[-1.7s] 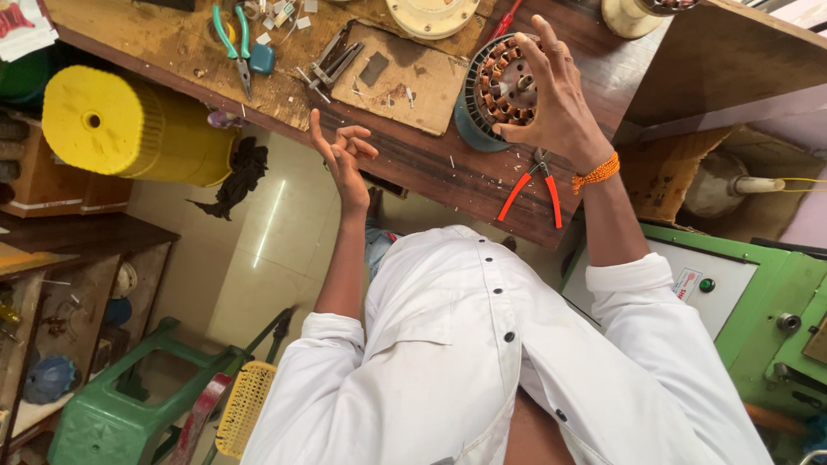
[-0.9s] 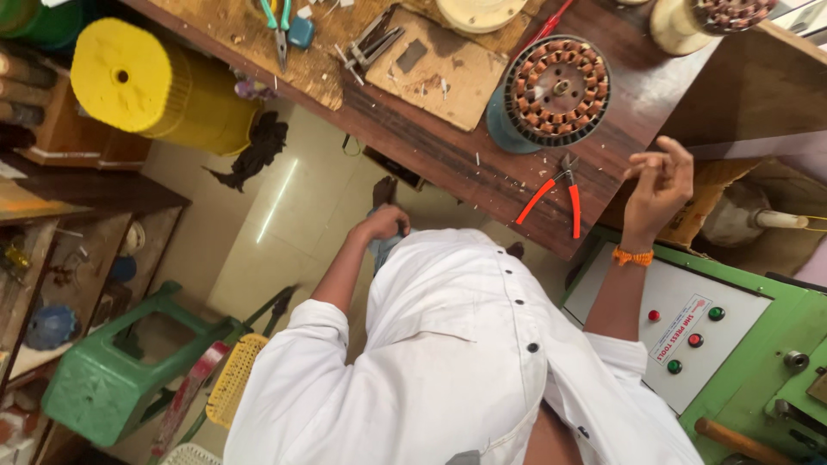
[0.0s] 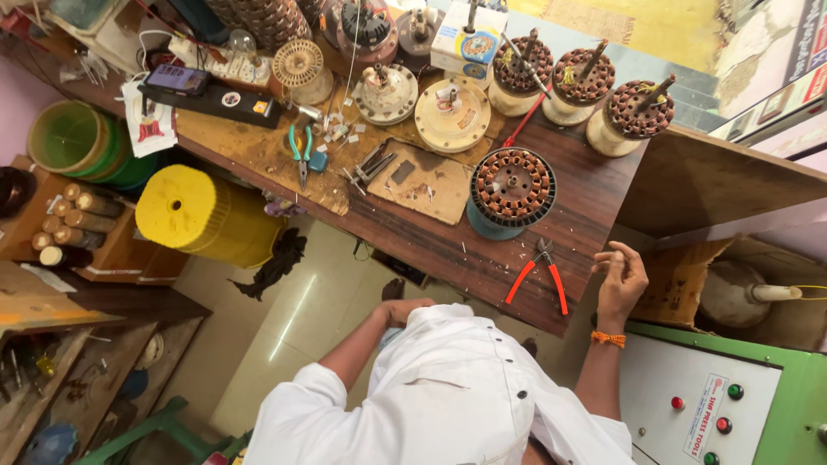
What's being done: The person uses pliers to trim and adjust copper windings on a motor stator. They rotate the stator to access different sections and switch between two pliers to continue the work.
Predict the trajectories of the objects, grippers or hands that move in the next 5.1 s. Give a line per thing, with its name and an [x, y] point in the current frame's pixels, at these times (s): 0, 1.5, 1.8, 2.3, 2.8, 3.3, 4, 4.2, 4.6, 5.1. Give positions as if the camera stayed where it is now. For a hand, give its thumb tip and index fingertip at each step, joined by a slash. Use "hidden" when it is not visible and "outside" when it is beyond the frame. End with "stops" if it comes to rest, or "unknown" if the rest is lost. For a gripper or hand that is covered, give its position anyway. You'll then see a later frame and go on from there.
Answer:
left hand: [445, 332]/[458, 322] [485, 334]/[500, 323] [459, 326]/[474, 312] [507, 337]/[521, 325] [471, 319]/[488, 307] [464, 315]/[483, 304] [520, 331]/[529, 330] [483, 315]/[493, 312] [491, 322]/[503, 316] [479, 311]/[491, 305]
right hand: [619, 252]/[611, 244] [587, 235]/[572, 233] [624, 263]/[598, 259] [682, 288]/[649, 271] [697, 303]/[664, 284] [715, 306]/[681, 285] [739, 317]/[698, 291] [749, 334]/[709, 306] [748, 340]/[708, 313] [772, 361]/[734, 328]

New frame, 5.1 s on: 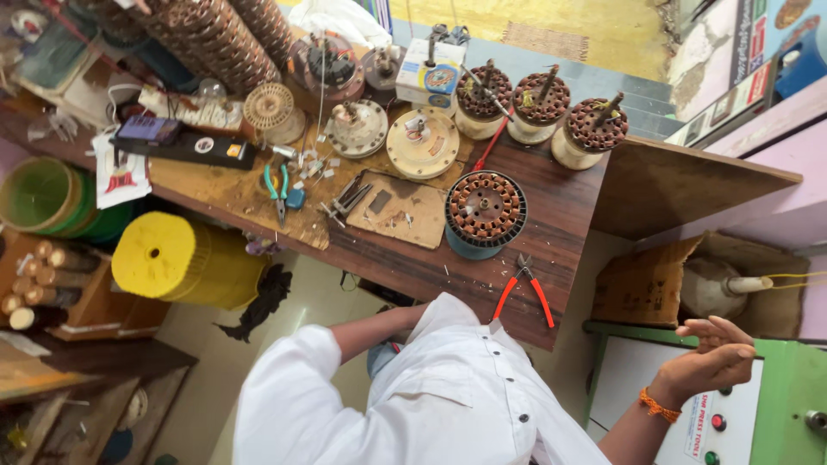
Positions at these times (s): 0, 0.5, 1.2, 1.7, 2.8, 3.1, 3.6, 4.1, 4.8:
left hand: [466, 332]/[478, 325] [466, 329]/[475, 323] [478, 329]/[490, 324] [515, 352]/[523, 347] [458, 335]/[472, 326] [499, 348]/[510, 337] [460, 328]/[469, 315] [506, 336]/[507, 322] [289, 220]/[270, 218]
right hand: [749, 355]/[710, 326] [735, 335]/[693, 310] [767, 363]/[726, 330] [770, 362]/[725, 329] [602, 266]/[576, 268] [517, 207]/[509, 206] [480, 223]/[490, 195] [488, 216]/[495, 192] [559, 283]/[549, 284]

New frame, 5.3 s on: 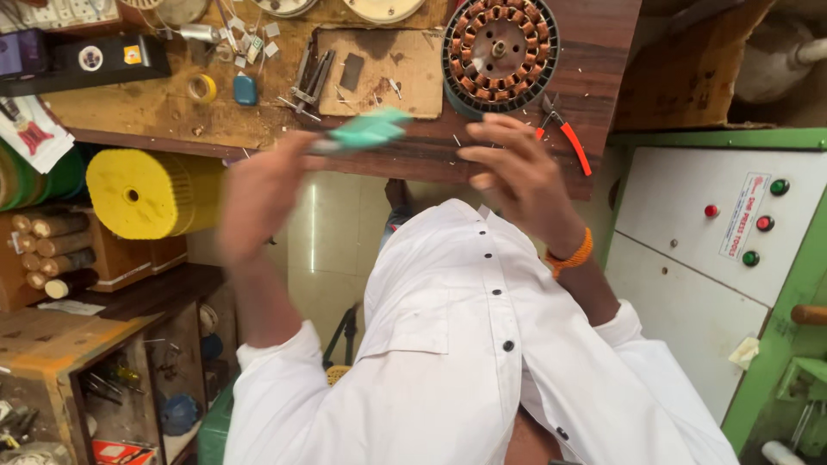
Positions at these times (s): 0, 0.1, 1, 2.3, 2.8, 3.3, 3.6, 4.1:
teal-handled long-nose pliers: [351, 134] [440, 162] [639, 162] [581, 109] [556, 115] [553, 117] [548, 128] [543, 123]
red-handled wire cutters: [556, 128] [556, 128] [491, 150] [349, 64] stops
left hand: [315, 160]/[313, 141] [408, 169]/[413, 146] [470, 164]/[478, 133] outside [519, 28]/outside [528, 25]/outside [534, 25]/outside [532, 21]/outside
right hand: [475, 179]/[476, 154] [461, 182]/[457, 148] [646, 165]/[638, 169] [579, 120]/[580, 90] [553, 131]/[557, 101] [550, 137]/[537, 121] [550, 136]/[518, 139] [531, 151]/[526, 110]

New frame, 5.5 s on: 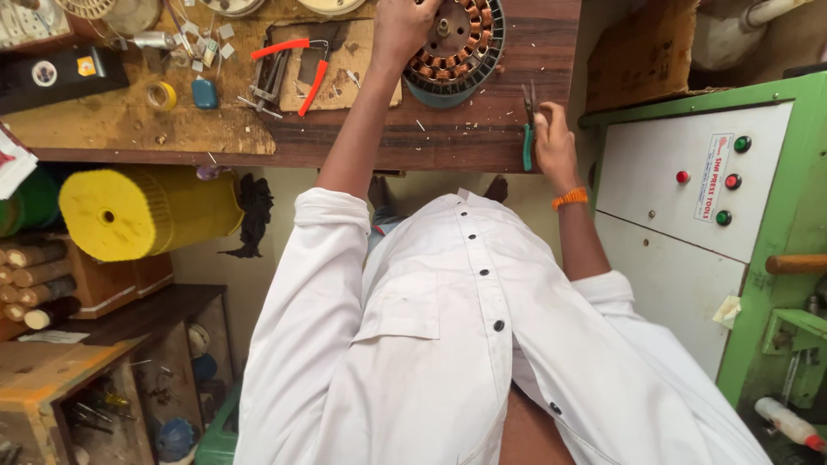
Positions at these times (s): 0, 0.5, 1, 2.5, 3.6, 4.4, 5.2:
teal-handled long-nose pliers: [531, 125] [507, 110] [500, 105] [497, 110] [531, 121] [533, 113] [500, 106]
right hand: [534, 113]/[543, 102] [510, 121]/[516, 92] [497, 111]/[502, 77] [488, 128]/[490, 106] [508, 129]/[509, 139] [544, 109]/[541, 98] [507, 106]/[508, 82]

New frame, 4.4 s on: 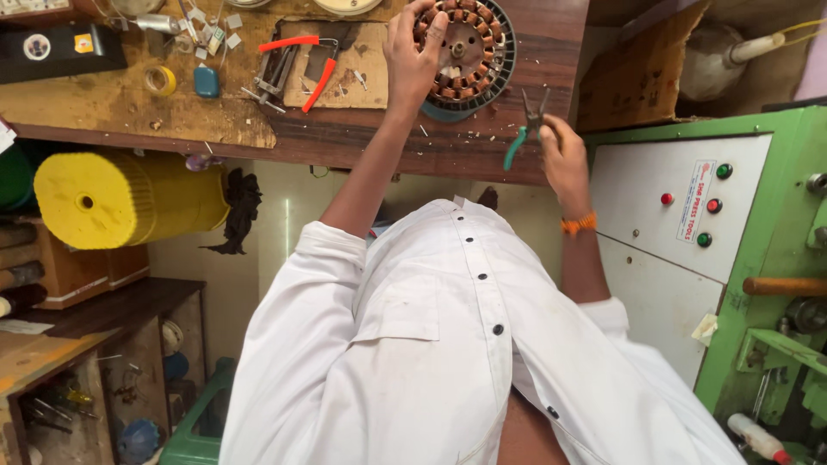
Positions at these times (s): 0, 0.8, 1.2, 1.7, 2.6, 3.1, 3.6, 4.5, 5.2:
copper-wound stator in black housing: [461, 53] [460, 46] [464, 40] [465, 33] [462, 37] [463, 42] [459, 52] [459, 53] [459, 46]
teal-handled long-nose pliers: [531, 128] [502, 118] [510, 99] [511, 99] [495, 103] [495, 122] [497, 123] [526, 133] [495, 118]
left hand: [442, 15]/[431, 0] [459, 14]/outside [464, 4]/outside outside [465, 2]/outside [459, 11]/outside [457, 16]/outside [424, 24]/outside [451, 20]/outside
right hand: [542, 125]/[539, 114] [509, 118]/[510, 95] [507, 108]/[514, 88] [499, 112]/[504, 108] [483, 121]/[485, 99] [484, 124]/[480, 139] [486, 129]/[494, 130] [534, 143]/[541, 126] [494, 123]/[503, 95]

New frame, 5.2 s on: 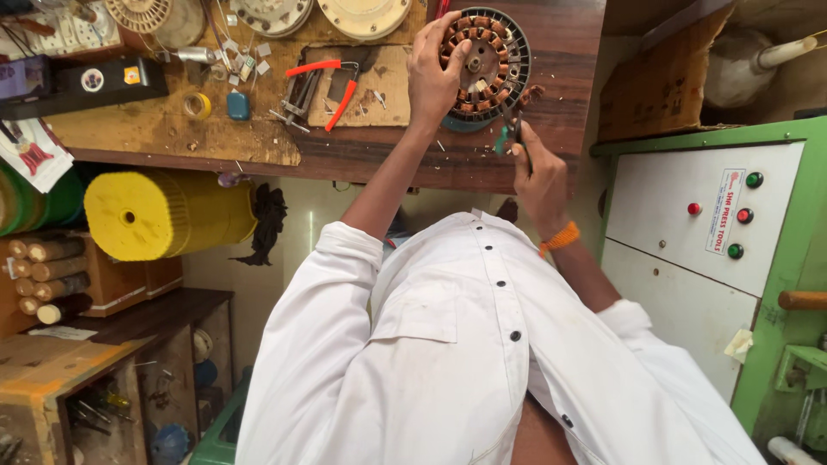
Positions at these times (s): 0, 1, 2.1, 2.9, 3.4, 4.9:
copper-wound stator in black housing: [477, 65] [483, 60] [484, 64] [473, 56] [469, 58] [454, 63]
teal-handled long-nose pliers: [513, 133] [517, 138] [556, 158] [550, 147] [553, 141] [585, 148]
left hand: [468, 41]/[456, 11] [473, 40]/[459, 13] [482, 35]/[460, 1] [508, 84]/[497, 66] [501, 73]/[494, 69] [533, 40]/[529, 40]
right hand: [512, 138]/[520, 112] [522, 138]/[494, 135] [544, 157]/[546, 159] [548, 148]/[558, 137] [552, 146]/[563, 135] [585, 152]/[592, 142]

